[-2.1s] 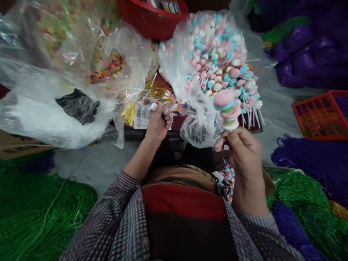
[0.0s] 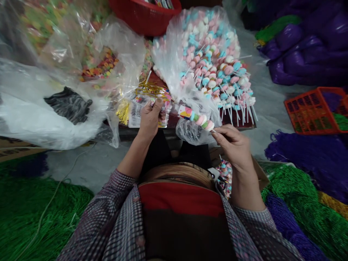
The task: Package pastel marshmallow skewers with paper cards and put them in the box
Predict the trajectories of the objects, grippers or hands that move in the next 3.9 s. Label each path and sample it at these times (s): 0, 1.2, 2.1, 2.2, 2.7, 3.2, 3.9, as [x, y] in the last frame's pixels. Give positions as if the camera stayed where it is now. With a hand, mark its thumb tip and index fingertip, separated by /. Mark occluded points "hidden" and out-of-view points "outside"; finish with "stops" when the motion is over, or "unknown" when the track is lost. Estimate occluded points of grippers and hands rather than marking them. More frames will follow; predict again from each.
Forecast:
pastel marshmallow skewer: [200, 120] [205, 128] [194, 111] [195, 113] [197, 110] [204, 107] [197, 112]
clear printed wrapper: [174, 109] hidden [183, 50] [189, 51] [194, 58] [221, 39] [180, 55]
right hand: [211, 133]/[210, 133] [215, 143]/[210, 143] [203, 129]/[197, 128] [204, 127]/[195, 130] [204, 126]/[200, 124] [213, 124]/[210, 121] [210, 130]/[199, 129]

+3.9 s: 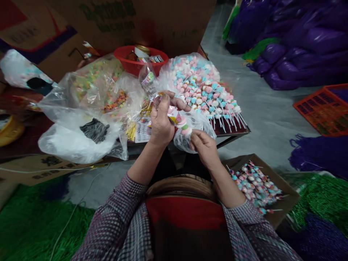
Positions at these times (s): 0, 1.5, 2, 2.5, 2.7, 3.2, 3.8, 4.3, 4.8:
clear printed wrapper: [158, 91] [172, 84] [163, 93] [170, 99] [171, 100] [175, 104] [171, 103] [173, 105] [168, 106]
left hand: [162, 91]/[174, 90] [181, 110]/[187, 99] [165, 91]/[175, 94] [173, 97]/[179, 95] [178, 99]/[182, 99] [183, 106]/[185, 101] [178, 104]/[179, 106] [183, 107]/[182, 106] [162, 93]/[162, 97]
right hand: [191, 135]/[187, 136] [190, 130]/[188, 131] [189, 132]/[189, 131] [189, 133]/[185, 135] [191, 131]/[187, 134] [189, 131]/[186, 135] [185, 131]/[184, 134] [181, 132]/[183, 132] [191, 134]/[190, 133]

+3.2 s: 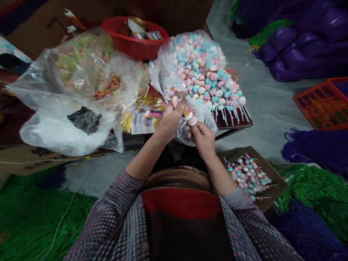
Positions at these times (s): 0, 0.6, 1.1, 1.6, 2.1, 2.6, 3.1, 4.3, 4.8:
pastel marshmallow skewer: [188, 114] [182, 115] [182, 114] [187, 113] [220, 94] [199, 94] [182, 107] [180, 118] [180, 116]
clear printed wrapper: [175, 92] [171, 91] [174, 92] [168, 94] [168, 97] [175, 106] [163, 108] [165, 129] [164, 132]
left hand: [185, 94]/[188, 88] [179, 91]/[180, 94] [184, 95]/[183, 94] [161, 78]/[160, 82] [154, 79]/[158, 85] [171, 92]/[171, 92] [160, 96]/[156, 97] [172, 110]/[174, 109] [171, 109]/[174, 107]
right hand: [190, 123]/[186, 127] [186, 123]/[184, 126] [181, 124]/[182, 124] [191, 126]/[191, 126] [204, 112]/[200, 113] [190, 112]/[181, 112] [181, 117]/[177, 119] [187, 127]/[185, 136] [186, 126]/[183, 131]

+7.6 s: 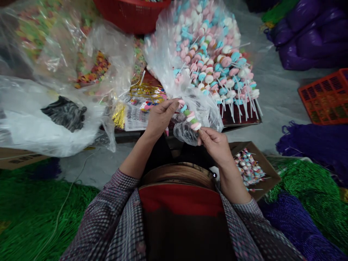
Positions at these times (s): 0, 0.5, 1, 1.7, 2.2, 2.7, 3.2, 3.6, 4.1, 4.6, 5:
pastel marshmallow skewer: [190, 117] [189, 117] [185, 116] [186, 131] [189, 136] [196, 129] [196, 124] [200, 120] [199, 124] [195, 121] [195, 121]
clear printed wrapper: [166, 131] [165, 131] [164, 131] [169, 144] [168, 155] [167, 166] [172, 164] [185, 146] [186, 151] [179, 152] [177, 153]
pink marshmallow piece: [181, 104] [181, 104] [178, 103] [183, 115] [188, 126] [197, 117] [200, 111] [202, 111] [204, 112] [201, 110] [200, 112]
left hand: [180, 101]/[182, 102] [180, 107]/[185, 102] [176, 98]/[178, 101] [186, 116]/[185, 115] [190, 131]/[192, 130] [193, 146]/[189, 152] [193, 145]/[188, 147] [189, 141]/[186, 144] [191, 141]/[190, 142] [189, 132]/[190, 132] [187, 133]/[188, 137]
right hand: [198, 130]/[197, 140] [195, 131]/[189, 135] [193, 129]/[188, 130] [191, 129]/[190, 115] [189, 130]/[186, 116] [201, 116]/[191, 112] [206, 110]/[193, 104] [192, 117]/[188, 112] [197, 110]/[189, 123] [191, 109]/[183, 120] [186, 111]/[181, 126]

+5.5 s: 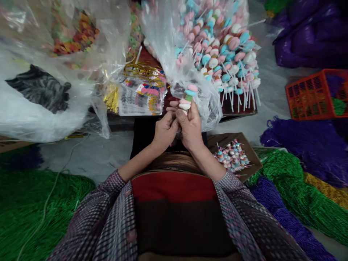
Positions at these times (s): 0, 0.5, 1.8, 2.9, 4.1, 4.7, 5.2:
pastel marshmallow skewer: [186, 102] [192, 98] [195, 102] [193, 107] hidden [209, 95] [205, 108]
clear printed wrapper: [175, 136] [179, 120] [165, 100] [167, 100] [170, 97] [165, 102] [167, 102]
pink marshmallow piece: [192, 88] [197, 85] [197, 89] [193, 94] hidden [211, 77] [203, 98]
left hand: [181, 116]/[182, 116] [182, 121]/[185, 117] [157, 81]/[156, 83] [158, 92]/[153, 93] [158, 90]/[153, 94] [157, 89]/[153, 96] [154, 89]/[152, 95]
right hand: [179, 108]/[180, 101] [187, 103]/[185, 93] [178, 107]/[186, 99] [180, 113]/[182, 105] unknown

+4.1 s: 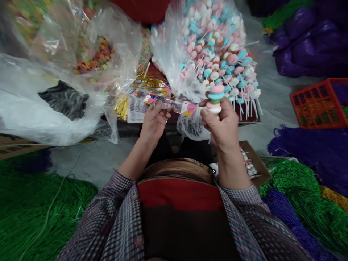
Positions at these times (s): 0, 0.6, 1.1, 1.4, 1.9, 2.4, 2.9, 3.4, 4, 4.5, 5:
pastel marshmallow skewer: hidden [211, 105] [207, 117] [202, 109] [209, 106] [210, 115] [204, 123] [202, 123] [194, 122] [189, 122] [184, 127]
clear printed wrapper: [175, 107] [170, 110] [172, 111] [177, 114] [182, 112] [177, 110] [179, 113] [180, 115] [177, 102] [177, 108] [172, 109]
pink marshmallow piece: hidden [212, 90] [205, 108] [202, 97] [209, 96] [205, 107] [198, 120] hidden hidden hidden hidden
left hand: [164, 100]/[159, 104] [163, 100]/[160, 105] [160, 99]/[158, 104] [163, 101]/[161, 109] [171, 107]/[165, 111] [169, 104]/[162, 110] [168, 108]/[162, 110] [170, 107]/[162, 109] [175, 94]/[170, 89] [181, 99]/[181, 108] [175, 103]/[176, 108]

